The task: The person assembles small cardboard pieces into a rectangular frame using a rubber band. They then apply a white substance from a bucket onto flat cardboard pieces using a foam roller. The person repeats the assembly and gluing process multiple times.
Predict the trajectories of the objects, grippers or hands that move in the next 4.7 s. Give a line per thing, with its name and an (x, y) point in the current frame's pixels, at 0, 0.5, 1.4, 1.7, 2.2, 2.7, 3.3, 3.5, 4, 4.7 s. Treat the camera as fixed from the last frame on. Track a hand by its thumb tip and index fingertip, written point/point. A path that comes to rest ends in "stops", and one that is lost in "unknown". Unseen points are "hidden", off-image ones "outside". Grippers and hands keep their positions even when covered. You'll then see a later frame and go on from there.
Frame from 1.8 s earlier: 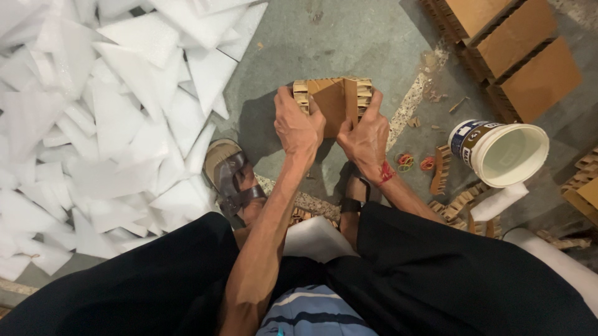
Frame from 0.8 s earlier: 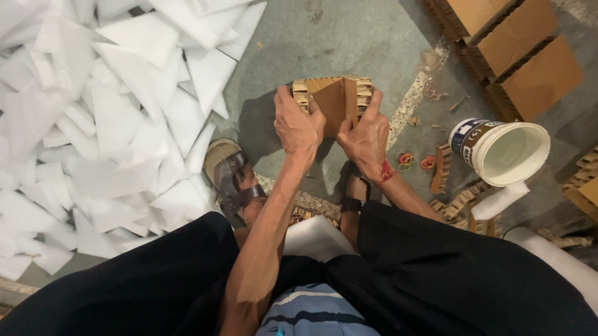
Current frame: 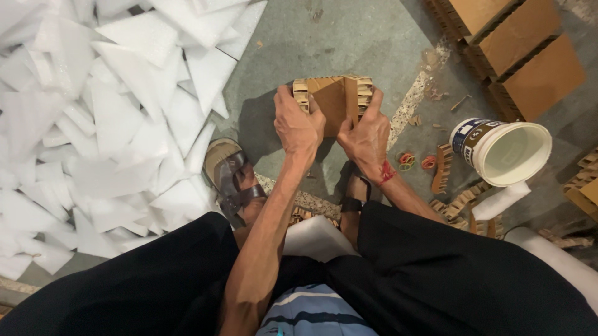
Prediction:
U-shaped honeycomb cardboard frame: (333, 104) (333, 103) (333, 103) (332, 103) (332, 103) (333, 103) (332, 102) (332, 102) (333, 101) (366, 96)
left hand: (311, 97)/(294, 90) (311, 96)/(294, 89) (311, 95)/(295, 91) (311, 97)/(294, 91) (311, 95)/(294, 91) (311, 95)/(294, 90) (311, 95)/(295, 90) (311, 94)/(295, 89) (311, 91)/(294, 85) (351, 127)/(322, 93)
right hand: (350, 115)/(372, 86) (350, 116)/(372, 85) (350, 116)/(371, 87) (350, 115)/(371, 85) (350, 116)/(373, 86) (350, 115)/(373, 86) (351, 115)/(372, 86) (351, 115)/(372, 85) (350, 113)/(373, 84) (376, 133)/(402, 106)

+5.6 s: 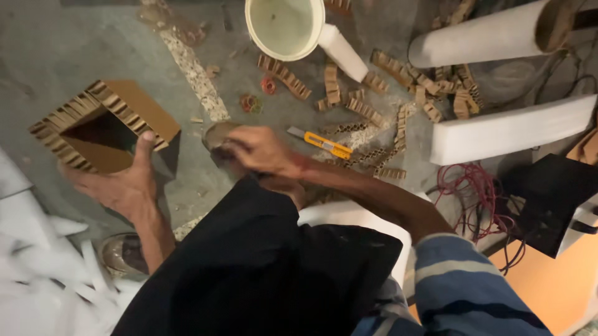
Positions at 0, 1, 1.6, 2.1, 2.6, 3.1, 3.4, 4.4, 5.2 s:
U-shaped honeycomb cardboard frame: (105, 129) (103, 130) (94, 128) (82, 128) (71, 136) (71, 136) (71, 136) (101, 139) (105, 134)
thin yellowish rubber band: hidden hidden hidden (213, 120) (154, 153) (86, 163) (57, 123) (109, 131) (121, 132)
left hand: (151, 148)/(65, 162) (151, 142)/(55, 157) (148, 134)/(43, 158) (135, 133)/(27, 163) (150, 162)/(137, 149) (32, 217)/outside (69, 183)/outside (134, 184)/(47, 152) (156, 180)/(42, 209)
right hand: (231, 149)/(226, 138) (259, 116)/(259, 111) (255, 117)/(262, 107) (216, 115)/(217, 113) (164, 141)/(159, 136) (173, 138)/(124, 104) (131, 127)/(43, 33) (154, 130)/(94, 55) (158, 130)/(105, 75)

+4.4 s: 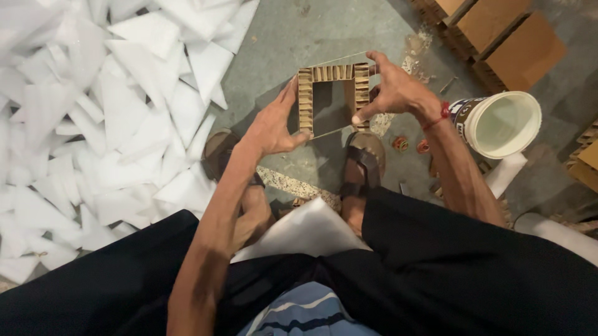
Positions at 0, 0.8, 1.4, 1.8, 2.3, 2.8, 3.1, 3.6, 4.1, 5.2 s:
U-shaped honeycomb cardboard frame: (334, 97) (335, 96) (344, 90) (343, 90) (348, 92) (326, 108) (327, 104) (337, 100) (337, 98) (331, 101)
thin yellowish rubber band: (334, 96) (335, 103) hidden hidden hidden (328, 120) (326, 108) hidden hidden hidden
left hand: (305, 137)/(294, 74) (322, 148)/(263, 100) (367, 97)/(304, 49) (365, 97)/(306, 49) (353, 107)/(277, 67) (313, 99)/(293, 82) (297, 81)/(277, 73) (311, 88)/(291, 74) (311, 84)/(292, 73) (325, 90)/(304, 65)
right hand: (360, 121)/(372, 53) (361, 123)/(365, 67) (366, 126)/(370, 75) (359, 130)/(368, 105) (352, 129)/(383, 95) (343, 98)/(363, 91) (342, 98)/(381, 54) (351, 86)/(377, 58) (355, 80)/(384, 51) (324, 83)/(344, 47)

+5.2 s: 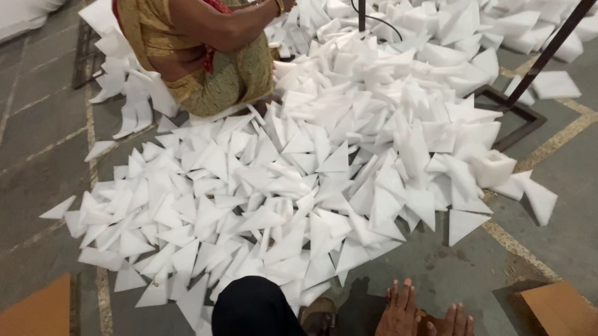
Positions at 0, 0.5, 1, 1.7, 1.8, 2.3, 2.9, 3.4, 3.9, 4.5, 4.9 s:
U-shaped honeycomb cardboard frame: (429, 325) (436, 320) (445, 333) (435, 326) (431, 331) (427, 300) (429, 308) (428, 321) (431, 325) (436, 325) (437, 321)
thin yellowish rubber band: hidden hidden hidden hidden hidden (426, 315) (427, 321) (428, 330) (431, 333) (435, 334) (436, 330)
left hand: (424, 316)/(414, 288) (432, 318)/(418, 290) (435, 317)/(418, 289) (430, 306)/(415, 278) (426, 311)/(410, 282) (413, 290)/(401, 265) (416, 293)/(405, 268) (418, 296)/(407, 273) stops
right hand: (428, 307)/(452, 291) (423, 294)/(407, 273) (438, 292)/(437, 274) (444, 314)/(449, 299) (442, 317)/(461, 298) (447, 302)/(471, 287) (450, 309)/(475, 293) (446, 326)/(475, 314) (449, 329)/(472, 318) (453, 327)/(474, 317) (454, 326)/(476, 316)

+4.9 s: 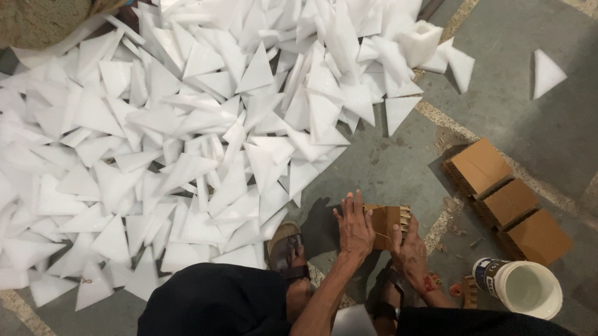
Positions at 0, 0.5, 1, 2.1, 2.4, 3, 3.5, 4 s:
right hand: (397, 227)/(412, 213) (397, 226)/(411, 212) (396, 226)/(410, 212) (394, 224)/(408, 211) (394, 223)/(409, 210) (393, 223)/(408, 210) (388, 219)/(417, 200) (386, 214)/(410, 193)

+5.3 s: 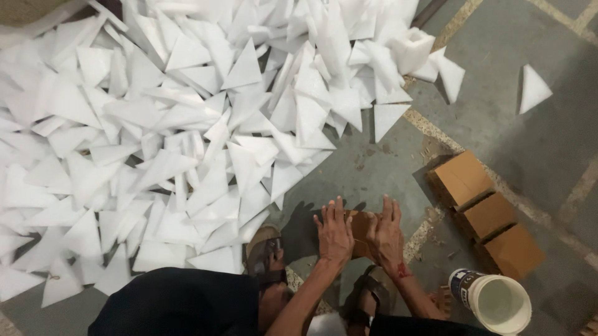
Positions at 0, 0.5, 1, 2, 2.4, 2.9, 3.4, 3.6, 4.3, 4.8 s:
U-shaped honeycomb cardboard frame: (362, 233) (362, 233) (360, 234) (363, 228) (364, 229) (362, 232) (363, 231) (363, 230) (360, 232) (341, 248)
left hand: (347, 219)/(338, 200) (348, 216)/(337, 198) (347, 217)/(337, 199) (349, 217)/(333, 198) (350, 217)/(334, 200) (349, 221)/(334, 208) (348, 219)/(333, 207) (347, 219)/(332, 208) (333, 207)/(315, 196) (293, 194)/(295, 192)
right hand: (372, 215)/(387, 197) (374, 216)/(399, 200) (372, 221)/(396, 204) (375, 221)/(399, 205) (375, 221)/(397, 206) (375, 227)/(397, 211) (374, 231)/(406, 217) (361, 248)/(401, 222) (376, 243)/(395, 220) (373, 248)/(376, 239)

